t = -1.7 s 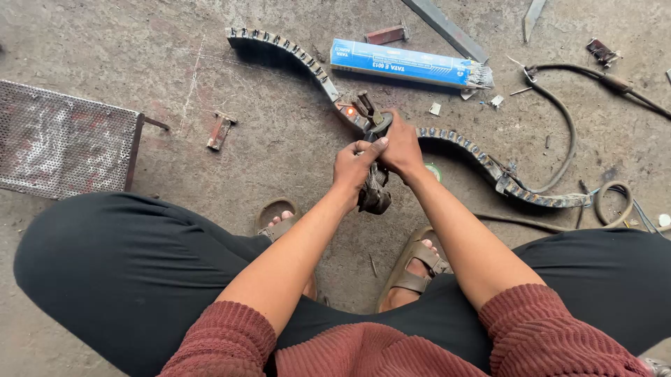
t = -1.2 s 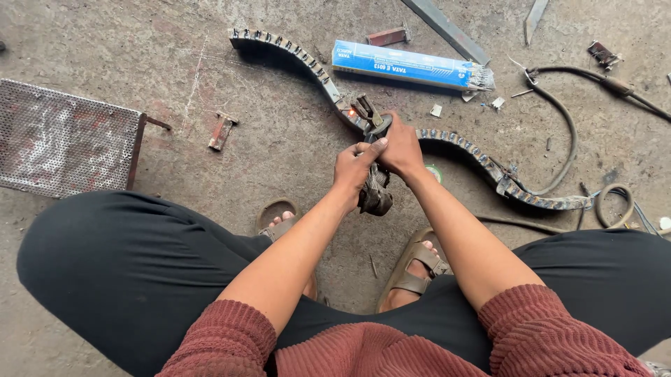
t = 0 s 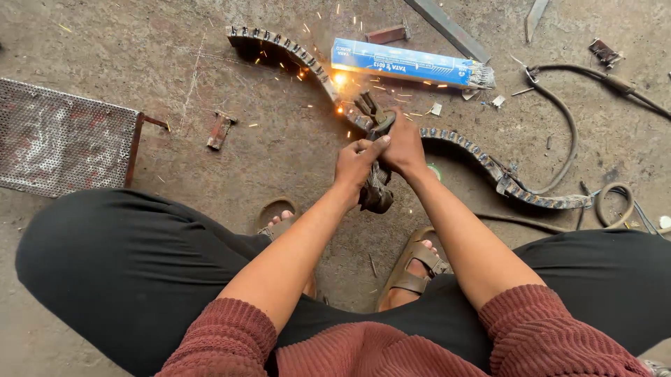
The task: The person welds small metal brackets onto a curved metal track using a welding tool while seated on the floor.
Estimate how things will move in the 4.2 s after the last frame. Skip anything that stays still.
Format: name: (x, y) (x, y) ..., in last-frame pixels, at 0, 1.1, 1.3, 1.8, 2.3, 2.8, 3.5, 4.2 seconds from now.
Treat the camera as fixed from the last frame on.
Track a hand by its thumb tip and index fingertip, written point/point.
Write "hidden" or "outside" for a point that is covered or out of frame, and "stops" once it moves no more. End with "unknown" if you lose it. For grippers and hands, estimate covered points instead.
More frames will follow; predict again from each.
right hand: (374, 135)/(389, 109) (376, 142)/(382, 135) (373, 138)/(387, 114) (370, 138)/(386, 114) (369, 137)/(382, 114) (374, 138)/(386, 114) (368, 140)/(387, 116) (364, 153)/(377, 117)

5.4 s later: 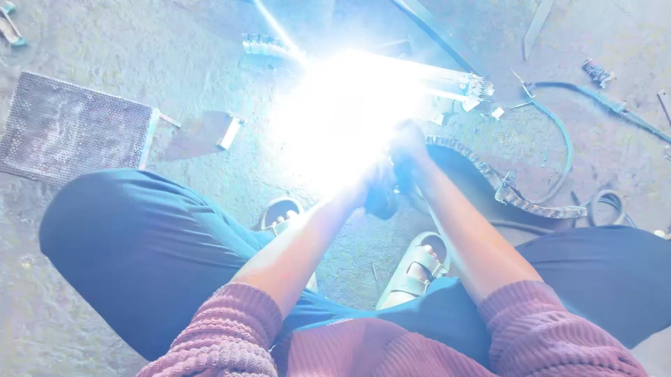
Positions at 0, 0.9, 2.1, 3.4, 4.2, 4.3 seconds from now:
right hand: (378, 131)/(387, 125) (367, 135)/(391, 117) (370, 135)/(394, 118) (373, 134)/(394, 123) (372, 136)/(395, 122) (374, 134)/(398, 116)

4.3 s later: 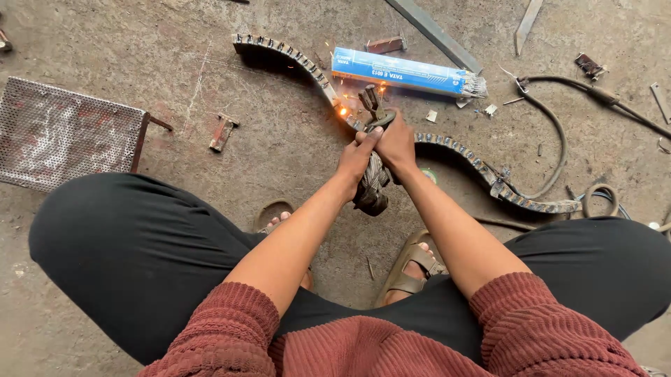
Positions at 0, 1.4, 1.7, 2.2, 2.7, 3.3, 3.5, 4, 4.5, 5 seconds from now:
black welding electrode holder: (381, 123) (375, 125) (384, 124) (402, 120) (389, 122) (373, 126) (368, 122) stops
dirty grey cloth rag: (371, 192) (368, 192) (369, 191) (336, 283) stops
left hand: (376, 132)/(379, 144) (372, 132)/(375, 143) (386, 138)/(376, 139) (380, 228)/(361, 219) (376, 151)/(373, 145) (382, 153)/(361, 147) (378, 147)/(362, 154) (370, 145)/(357, 153) stops
right hand: (361, 132)/(384, 114) (353, 136)/(378, 124) (363, 132)/(387, 118) (379, 114)/(397, 113) (364, 136)/(386, 122) (354, 152)/(384, 129) (348, 148)/(379, 123) stops

